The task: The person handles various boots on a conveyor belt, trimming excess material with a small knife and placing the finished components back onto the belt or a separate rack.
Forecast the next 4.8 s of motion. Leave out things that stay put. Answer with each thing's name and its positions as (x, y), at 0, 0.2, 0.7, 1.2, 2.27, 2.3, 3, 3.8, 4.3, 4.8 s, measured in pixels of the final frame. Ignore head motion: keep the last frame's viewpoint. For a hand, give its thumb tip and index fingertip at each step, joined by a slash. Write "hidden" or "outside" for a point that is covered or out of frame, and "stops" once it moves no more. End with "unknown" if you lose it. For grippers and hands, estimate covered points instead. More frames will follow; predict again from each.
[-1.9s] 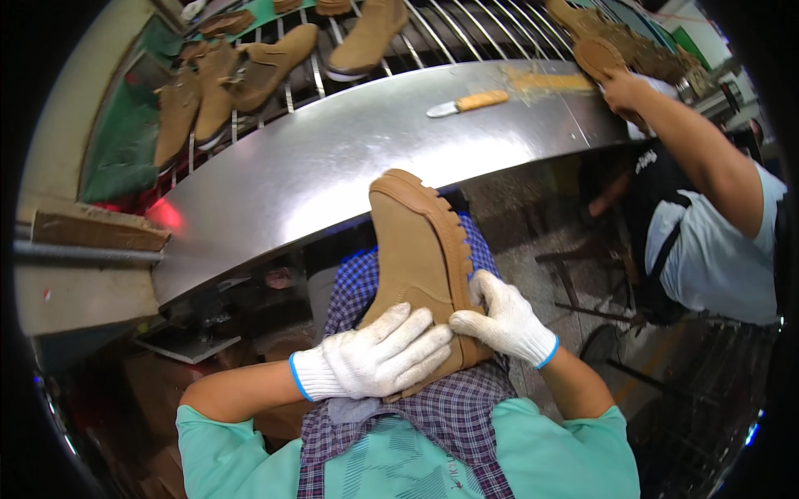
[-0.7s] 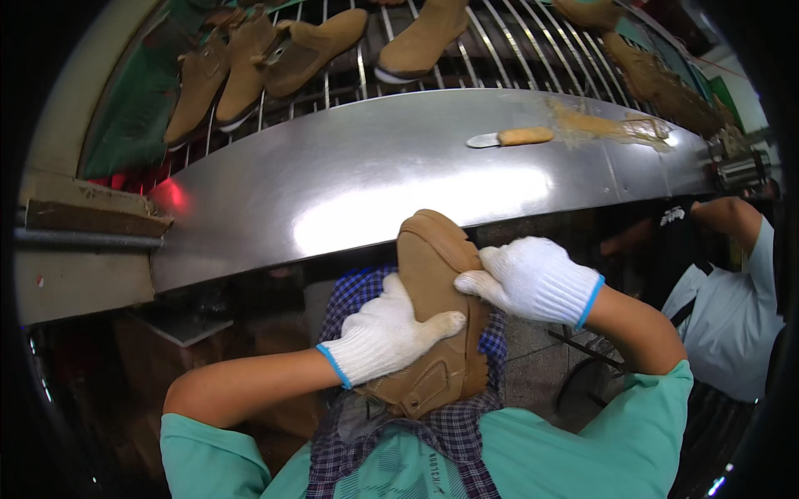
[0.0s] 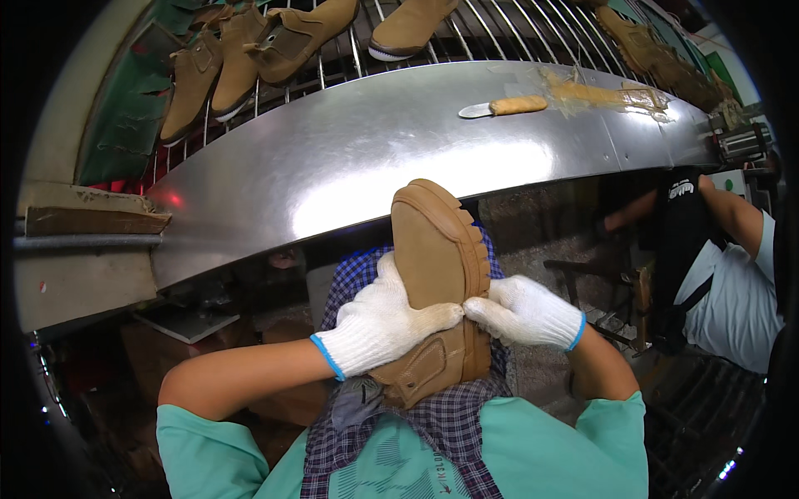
tan suede boot with lug sole: (437, 287) (437, 289) (439, 292) (430, 297) (348, 183) (345, 183) (351, 192) (360, 192) (376, 181) (372, 179)
small wooden-handled knife: (503, 107) (503, 107) (503, 107) (503, 107) (532, 94) (524, 89) (430, 167) (400, 219) (421, 189) (488, 124)
left hand: (458, 309)/(397, 256) (460, 309)/(405, 253) (459, 304)/(403, 257) (443, 339)/(438, 293) (317, 192)/(292, 110) (319, 193)/(298, 110) (376, 237)/(312, 169) (355, 232)/(323, 175) (359, 228)/(341, 155) (339, 234)/(329, 178)
right hand: (466, 304)/(482, 322) (474, 281)/(502, 272) (440, 229)/(478, 225) (458, 337)/(478, 327) (531, 111)/(530, 98) (525, 108)/(525, 96) (449, 187)/(467, 166) (404, 248)/(430, 220) (424, 214)/(447, 188) (478, 140)/(491, 135)

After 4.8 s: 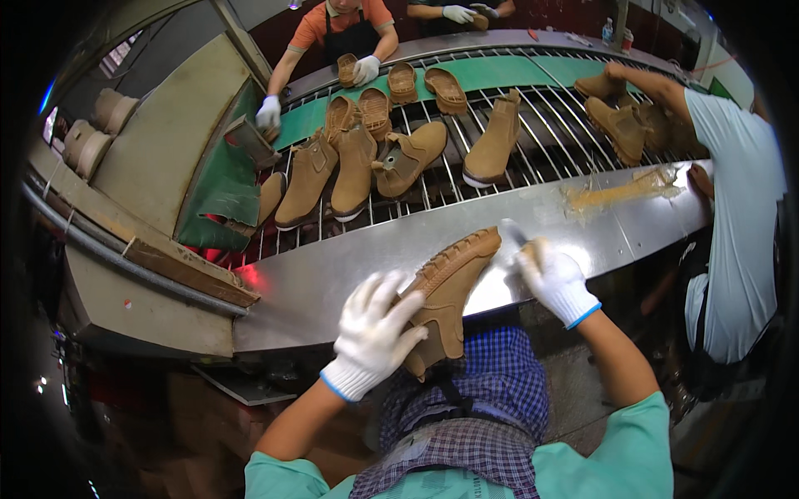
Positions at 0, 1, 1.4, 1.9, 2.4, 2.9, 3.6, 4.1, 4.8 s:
tan suede boot with lug sole: (447, 293) (416, 223) (423, 221) (557, 125) (574, 117) stops
small wooden-handled knife: (524, 245) (546, 252) stops
tan rubber sole: (340, 117) (340, 117) (340, 117) (340, 117) (340, 117) (350, 121) (365, 100) (320, 192) (272, 291)
tan rubber sole: (373, 112) (373, 112) (373, 112) (373, 112) (373, 112) (373, 112) (385, 75) (354, 174) (402, 257)
left hand: (418, 330)/(416, 291) (409, 233)/(360, 209) (416, 211)/(370, 191) (441, 277)/(423, 224) (395, 212)/(389, 205) (411, 212)/(409, 206) (405, 214)/(401, 205) (289, 211)/(341, 184) (247, 281)/(219, 271)
right hand: (518, 258)/(528, 251) (438, 149)/(423, 140) (435, 159)/(442, 123) (565, 158)/(553, 152) (436, 123)/(439, 98) (358, 150)/(355, 127) (375, 102)/(371, 96) (392, 178)/(376, 171) (440, 295)/(448, 259)

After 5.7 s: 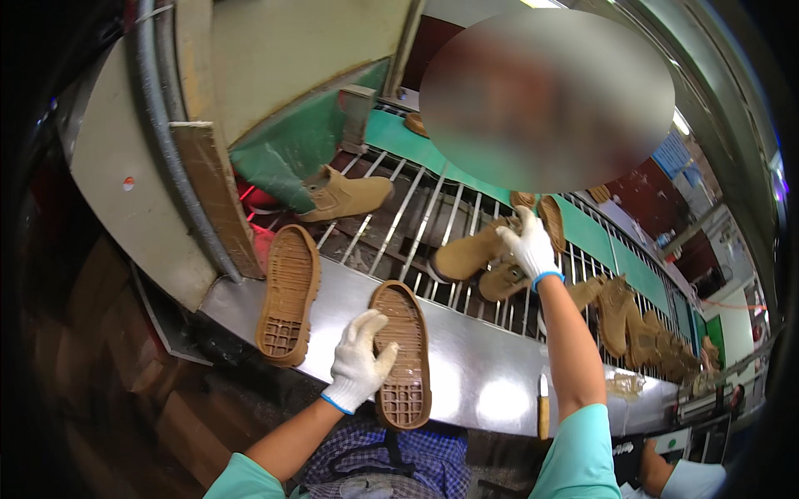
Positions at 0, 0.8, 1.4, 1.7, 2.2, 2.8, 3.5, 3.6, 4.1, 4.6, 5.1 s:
tan rubber sole: (401, 354) (400, 346) (400, 346) (393, 354) (444, 450) (424, 442) (428, 450) (428, 451) (426, 456) (421, 458) (429, 463)
tan suede boot upper: (472, 252) (491, 374) (464, 458) (462, 459) (478, 482) outside (431, 498) outside outside outside (434, 497)
left hand: (392, 346)/(381, 320) (437, 346)/(423, 325) (518, 386)/(510, 344) (400, 286)/(380, 274) (468, 464)/(483, 432) (467, 421)/(476, 417) (476, 425)/(485, 421) (479, 427)/(487, 424) (485, 436)/(492, 430) (481, 438)/(489, 433) (489, 432)/(495, 431)
right hand: (502, 229)/(520, 208) (532, 429)/(540, 433) (493, 456)/(460, 442) (494, 452)/(456, 441) (501, 447)/(470, 431) (488, 483)/(458, 471) (459, 490)/(432, 489) stops

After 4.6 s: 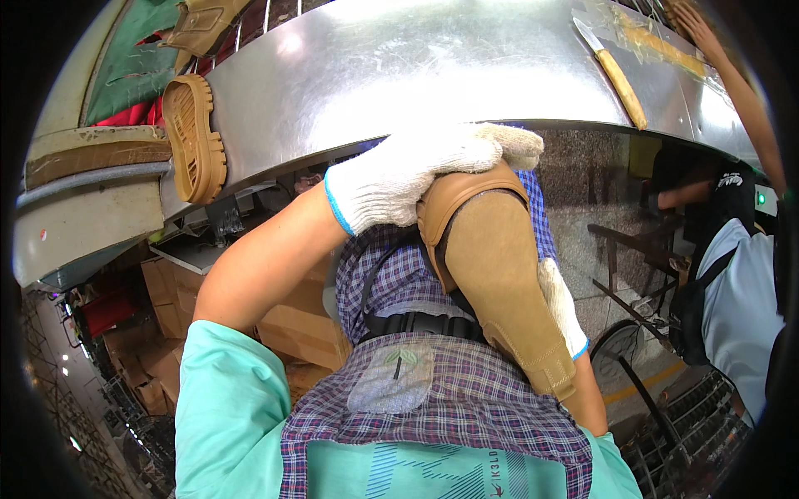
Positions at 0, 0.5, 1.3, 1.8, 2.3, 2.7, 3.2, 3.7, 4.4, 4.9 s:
tan rubber sole: (434, 225) (460, 229) (499, 110) (522, 161) (528, 82) (538, 185) outside (527, 10) hidden hidden
tan suede boot upper: (502, 284) (516, 276) (473, 197) (474, 218) (515, 224) (548, 317) (355, 26) (356, 3) outside outside
left hand: (497, 155)/(531, 147) (522, 142)/(548, 144) (465, 52)/(481, 72) (463, 82)/(492, 74) (503, 26)/(522, 35) (369, 108)/(404, 81) (320, 49)/(301, 18) (361, 76)/outside (527, 107)/outside (613, 89)/outside
right hand: (529, 261)/(499, 261) (539, 259)/(505, 258) (614, 139)/(610, 121) (504, 99)/(481, 82) (536, 108)/(520, 47) (660, 92)/(635, 62) (499, 10)/outside (602, 7)/outside unknown

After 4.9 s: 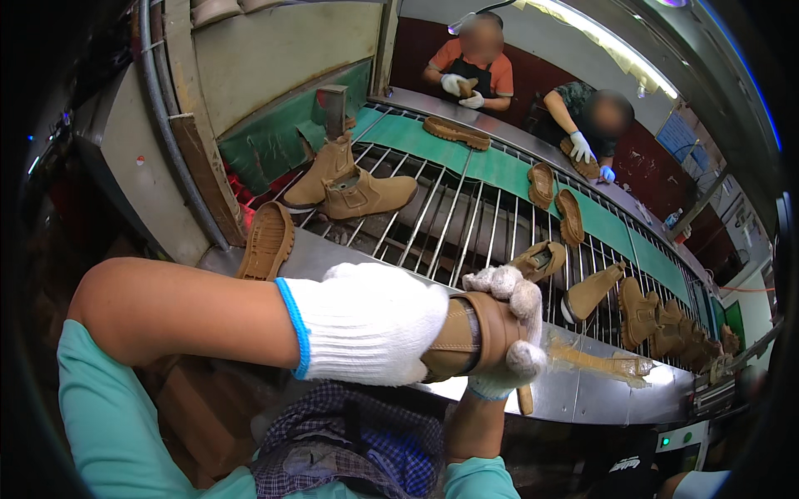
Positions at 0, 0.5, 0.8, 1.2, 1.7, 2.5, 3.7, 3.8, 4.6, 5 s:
tan rubber sole: (492, 332) (507, 359) (488, 384) (454, 433) (435, 435) (421, 439) stops
tan suede boot upper: (449, 339) (484, 364) (442, 393) (410, 436) (393, 432) (382, 430) (382, 434) (383, 434) (380, 443) (385, 430)
left hand: (415, 371)/(405, 309) (442, 364)/(438, 334) (416, 430)/(451, 371) (391, 484)/(425, 469) (373, 497)/(397, 491) (345, 492)/(367, 491) (327, 466)/(355, 454) (334, 453)/(357, 427) (409, 429)/(369, 406) (394, 441)/(390, 417)
right hand: (514, 359)/(515, 305) (514, 358)/(512, 335) (506, 425)/(506, 355) (457, 492)/(480, 442) outside/(445, 472) (382, 498)/(418, 468) (435, 409)/(434, 427) (434, 405)/(435, 426) (419, 409)/(447, 427) (431, 404)/(442, 436)

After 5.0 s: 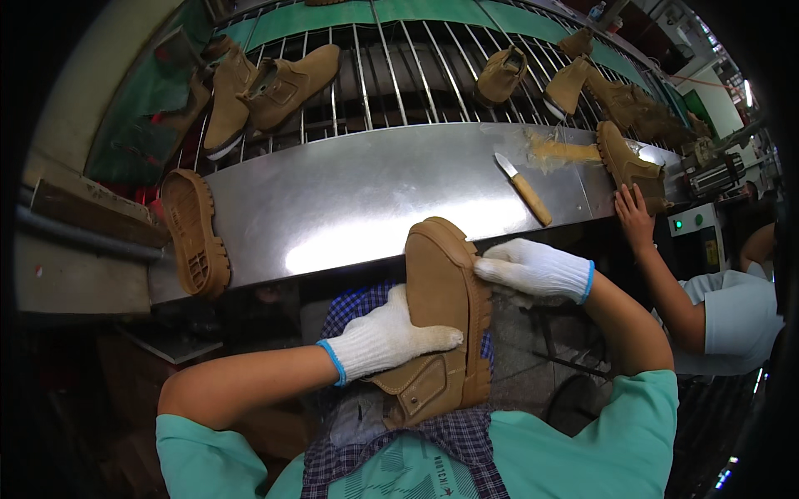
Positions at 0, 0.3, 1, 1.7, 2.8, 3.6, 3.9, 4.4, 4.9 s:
small wooden-handled knife: (524, 190) (524, 190) (524, 190) hidden (437, 202) (520, 188) (547, 184) stops
tan rubber sole: (478, 309) (476, 311) (471, 312) (389, 129) (407, 177) (379, 181) (368, 175) (395, 110) (398, 126)
tan suede boot upper: (437, 318) (435, 322) (425, 329) (370, 165) (399, 229) (388, 224) (372, 216) (356, 143) (362, 131)
left hand: (460, 326)/(434, 301) (457, 330)/(429, 300) (454, 333)/(439, 298) (365, 216)/(335, 138) (383, 247)/(360, 176) (331, 297)/(285, 263) (358, 256)/(312, 244) (332, 136)/(282, 84) (369, 110)/(293, 69)
right hand: (473, 265)/(496, 292) (469, 299)/(486, 311) (460, 366)/(456, 351) (495, 200)/(503, 179) (440, 213)/(455, 202) (497, 188)/(501, 150) (437, 187)/(442, 135) (403, 71)/(383, 61) (368, 32)/(369, 30)

